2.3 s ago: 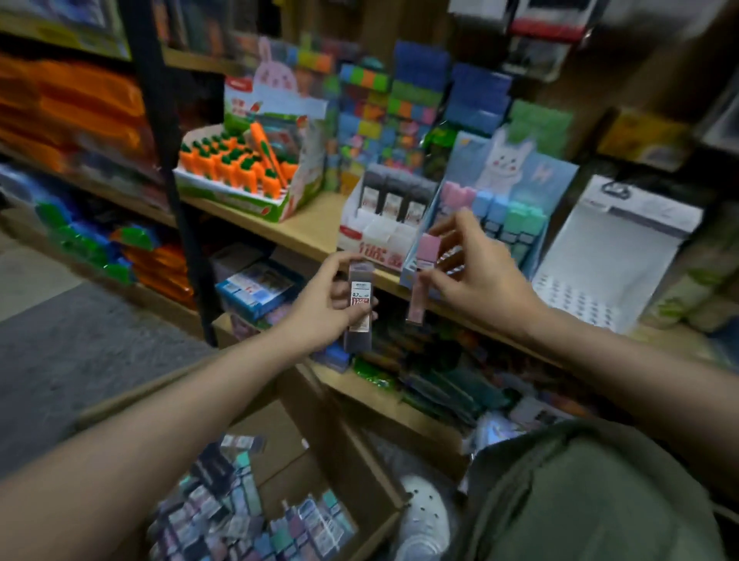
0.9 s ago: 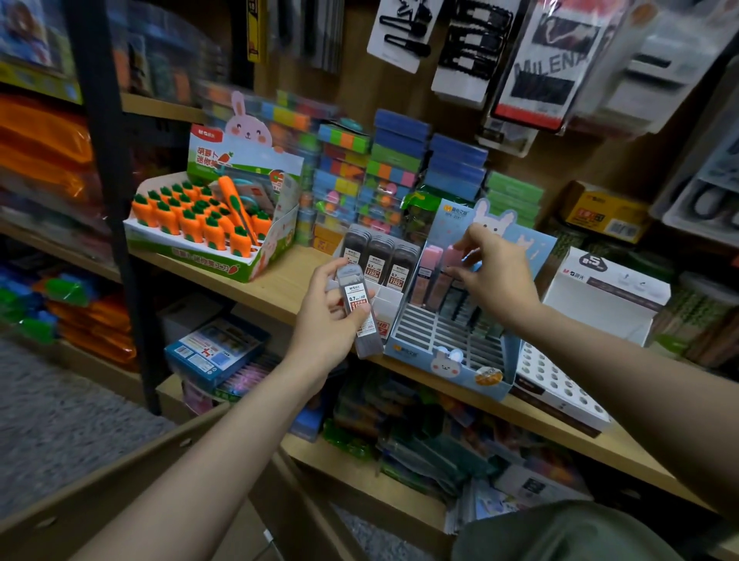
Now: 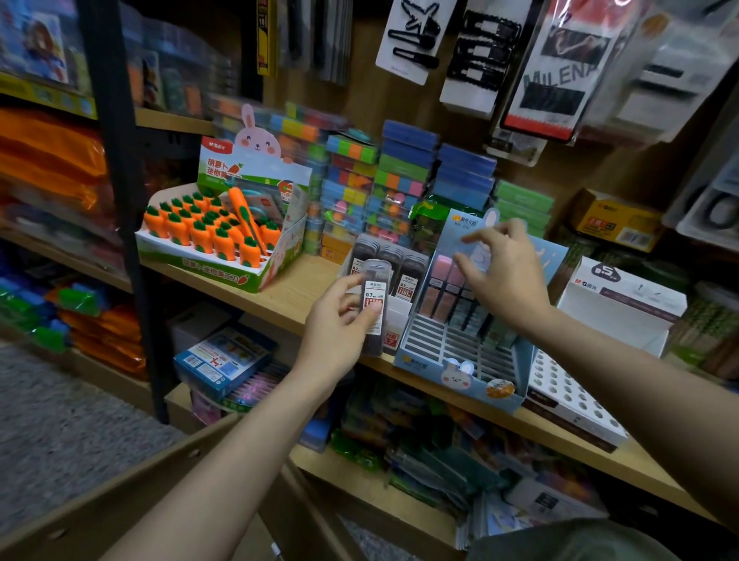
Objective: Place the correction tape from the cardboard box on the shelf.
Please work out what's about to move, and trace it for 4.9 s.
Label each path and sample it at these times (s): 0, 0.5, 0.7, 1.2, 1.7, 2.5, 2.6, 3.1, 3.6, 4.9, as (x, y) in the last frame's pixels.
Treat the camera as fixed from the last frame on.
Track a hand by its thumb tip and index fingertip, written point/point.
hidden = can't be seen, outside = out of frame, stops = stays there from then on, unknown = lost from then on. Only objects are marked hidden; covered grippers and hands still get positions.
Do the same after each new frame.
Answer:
gray labeled refill case: (374, 305) (425, 252) (415, 265) (408, 281) stops
left hand: (377, 303)/(371, 274) (370, 302)/(367, 280) (368, 316)/(364, 295) (362, 318)/(365, 294) (360, 333)/(365, 289) outside outside outside outside outside
right hand: (456, 252)/(464, 241) (437, 227)/(441, 213) (421, 238)/(427, 223) (410, 264)/(408, 249) (414, 269)/(413, 247) outside outside outside outside outside/(228, 511)

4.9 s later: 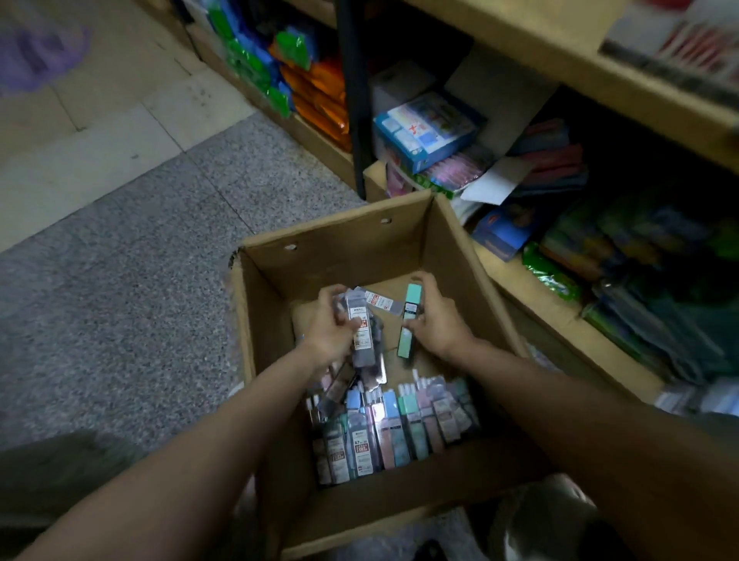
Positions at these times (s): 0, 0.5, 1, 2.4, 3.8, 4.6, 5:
green slim refill case: (409, 319) (615, 152) hidden outside stops
gray labeled refill case: (360, 329) (487, 174) outside outside outside outside outside
left hand: (357, 322)/(349, 293) (498, 152)/(527, 96) outside outside outside outside (364, 285)/(361, 272)
right hand: (403, 322)/(409, 281) (581, 152)/(662, 39) unknown

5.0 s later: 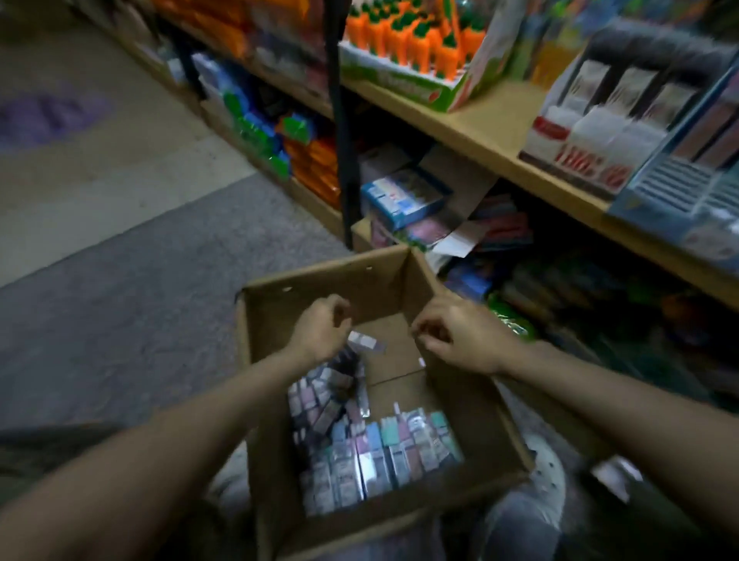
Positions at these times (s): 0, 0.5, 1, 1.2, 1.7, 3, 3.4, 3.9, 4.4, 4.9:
blue slim refill case: hidden hidden hidden hidden hidden (543, 238) (689, 196) outside outside outside
blue slim refill case: hidden hidden hidden hidden hidden (522, 257) (643, 198) (656, 168) (645, 166) (667, 169)
gray labeled refill case: hidden (337, 375) (357, 377) (349, 394) (343, 435) (497, 227) (592, 178) (602, 159) (596, 158) (611, 159)
left hand: (352, 320)/(349, 309) (340, 392)/(334, 374) (346, 385)/(335, 384) (345, 387)/(345, 385) (345, 430)/(344, 422) (541, 254)/(539, 222) (643, 206)/(631, 200) (666, 152)/(660, 148) (642, 161)/(651, 144) (663, 168)/(665, 156)
right hand: (426, 336)/(411, 331) (360, 381)/(368, 372) (371, 393)/(373, 391) (363, 413)/(367, 407) (372, 456)/(368, 422) (561, 208)/(582, 178) (728, 157)/outside outside outside outside

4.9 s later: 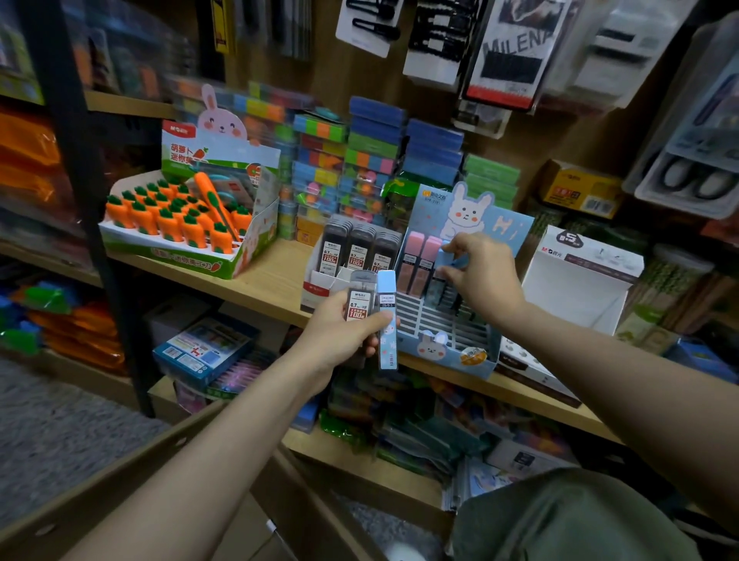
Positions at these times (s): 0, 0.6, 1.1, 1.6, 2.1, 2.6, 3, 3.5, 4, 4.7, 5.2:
blue slim refill case: (387, 319) (403, 326) (466, 271) (458, 280) stops
gray labeled refill case: (359, 309) (371, 311) (374, 310) (373, 297) (380, 296) (377, 288) (368, 233) (356, 256) (353, 255) hidden hidden
left hand: (388, 312)/(387, 303) (405, 320)/(400, 303) (387, 322)/(373, 264) (378, 309)/(364, 267) (383, 310)/(376, 272) (380, 301)/(377, 278) (331, 274)/(300, 262) (331, 270)/(319, 267) (323, 288)/(310, 263) outside outside
right hand: (442, 269)/(446, 252) (400, 300)/(398, 269) (469, 250)/(478, 235) (462, 268)/(470, 254) (468, 270)/(474, 255) (382, 274)/(385, 248) (373, 214)/(383, 198) (335, 233)/(338, 213) (341, 222)/(341, 200) outside outside

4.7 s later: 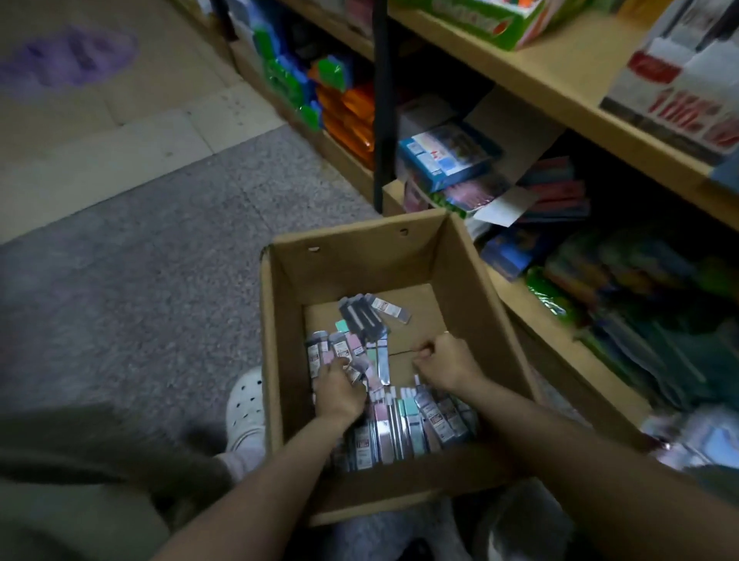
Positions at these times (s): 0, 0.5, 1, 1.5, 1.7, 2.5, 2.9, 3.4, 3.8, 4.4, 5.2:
pink slim refill case: (363, 360) (363, 360) (363, 360) (388, 364) (415, 328) outside outside outside outside hidden hidden
gray labeled refill case: hidden hidden (339, 367) (346, 357) (377, 336) (662, 167) outside outside (736, 79) outside outside
left hand: (358, 379)/(350, 362) (353, 380)/(344, 363) (344, 364)/(342, 366) (359, 360)/(343, 341) (391, 329)/(380, 301) (716, 155)/outside outside outside outside outside (670, 21)/(666, 11)
right hand: (418, 356)/(412, 356) (413, 401)/(417, 378) (370, 371)/(380, 360) (397, 386)/(394, 347) (423, 363)/(417, 305) (731, 205)/outside outside outside outside outside outside

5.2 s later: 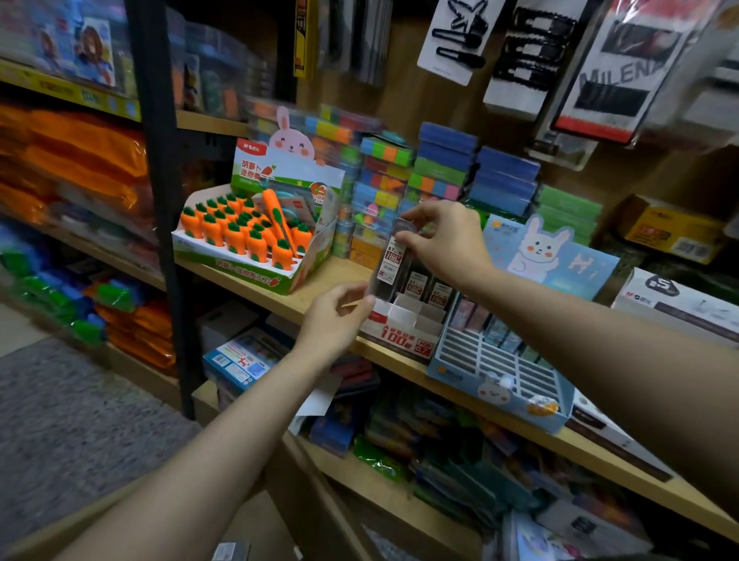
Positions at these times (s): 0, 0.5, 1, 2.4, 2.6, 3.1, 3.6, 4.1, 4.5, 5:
gray labeled refill case: (391, 261) (390, 277) stops
pink slim refill case: hidden hidden hidden outside outside outside (236, 427) (351, 344) (345, 308) (350, 295)
gray labeled refill case: hidden hidden hidden outside outside outside (324, 437) (443, 353) (420, 258) (411, 266)
left hand: (371, 293)/(368, 283) (375, 313)/(371, 284) (285, 395)/(292, 377) outside outside outside (247, 427)/(258, 399) (360, 347)/(349, 288) (354, 308)/(343, 265) (360, 296)/(355, 276)
right hand: (397, 227)/(403, 212) (389, 263)/(400, 252) (337, 369)/(344, 374) outside outside outside (323, 424)/(303, 419) (440, 344)/(438, 295) (415, 256)/(432, 212) (389, 278)/(396, 241)

